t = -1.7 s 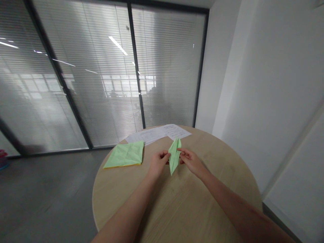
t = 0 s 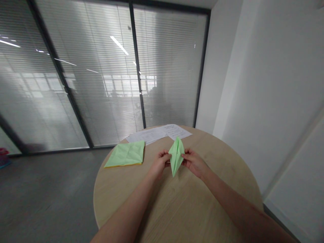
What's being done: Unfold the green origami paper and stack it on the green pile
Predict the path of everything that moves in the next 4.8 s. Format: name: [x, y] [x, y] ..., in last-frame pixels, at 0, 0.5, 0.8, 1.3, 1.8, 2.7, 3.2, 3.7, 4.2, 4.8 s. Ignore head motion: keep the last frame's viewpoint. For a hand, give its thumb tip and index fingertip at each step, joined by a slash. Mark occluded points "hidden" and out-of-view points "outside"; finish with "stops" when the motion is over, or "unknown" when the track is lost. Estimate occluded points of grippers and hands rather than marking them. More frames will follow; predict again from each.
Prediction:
green origami paper: [177, 156] [177, 155] [179, 154] [177, 155] [174, 151] [171, 164] [170, 160] [174, 152] [178, 158] [172, 168]
left hand: [173, 156]/[169, 156] [172, 158]/[171, 154] [172, 162]/[174, 153] [170, 154]/[170, 158] [164, 151]/[163, 154] [169, 155]/[170, 161] [167, 151]/[167, 157] [165, 156]/[166, 156] [173, 158]/[172, 158] [166, 156]/[167, 151]
right hand: [181, 155]/[184, 153] [179, 159]/[178, 155] [180, 159]/[179, 154] [180, 157]/[177, 155] [183, 155]/[183, 151] [180, 161]/[178, 156] [182, 155]/[183, 157] [188, 147]/[187, 149] [185, 148]/[185, 150] [182, 158]/[180, 152]

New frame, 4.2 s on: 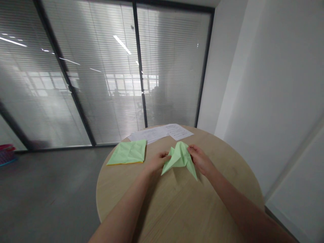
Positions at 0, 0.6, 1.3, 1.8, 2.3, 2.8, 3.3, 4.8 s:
green origami paper: [180, 157] [173, 167] [174, 161] [184, 151] [178, 153] [178, 154] [178, 157] [175, 157]
left hand: [174, 157]/[173, 157] [167, 155]/[169, 150] [166, 153]/[171, 151] [176, 166]/[181, 150] [171, 153]/[173, 148] [174, 158]/[173, 152] [173, 157]/[174, 153] [164, 150]/[167, 151]
right hand: [187, 148]/[186, 150] [184, 158]/[181, 152] [177, 157]/[181, 159] [184, 150]/[185, 154] [182, 155]/[185, 159] [180, 156]/[183, 160] [180, 158]/[183, 163] [183, 157]/[183, 158]

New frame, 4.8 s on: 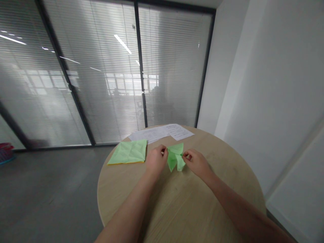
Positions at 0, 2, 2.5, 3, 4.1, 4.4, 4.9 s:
green origami paper: [176, 157] [175, 161] [179, 162] [179, 162] [180, 161] [178, 160] [178, 159]
left hand: [165, 150]/[167, 151] [157, 154]/[156, 143] [178, 170]/[174, 159] [176, 167]/[169, 157] [176, 164]/[171, 156] [164, 161]/[159, 155] [161, 163]/[163, 152]
right hand: [184, 157]/[184, 158] [188, 157]/[188, 157] [192, 162]/[187, 158] [182, 160]/[184, 153] [186, 157]/[188, 151] [186, 157]/[189, 151] [188, 155]/[189, 152]

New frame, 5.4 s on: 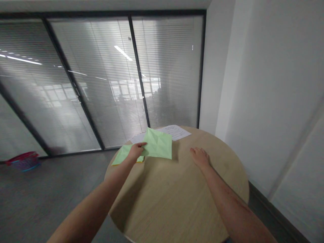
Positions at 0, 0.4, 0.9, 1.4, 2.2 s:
green origami paper: [157, 144] [131, 147] [132, 152] [130, 153] [128, 154]
left hand: [143, 151]/[146, 145] [123, 150]/[122, 147] [123, 153]/[123, 153] unknown
right hand: [192, 149]/[192, 151] [187, 155]/[187, 157] [185, 158]/[186, 157] stops

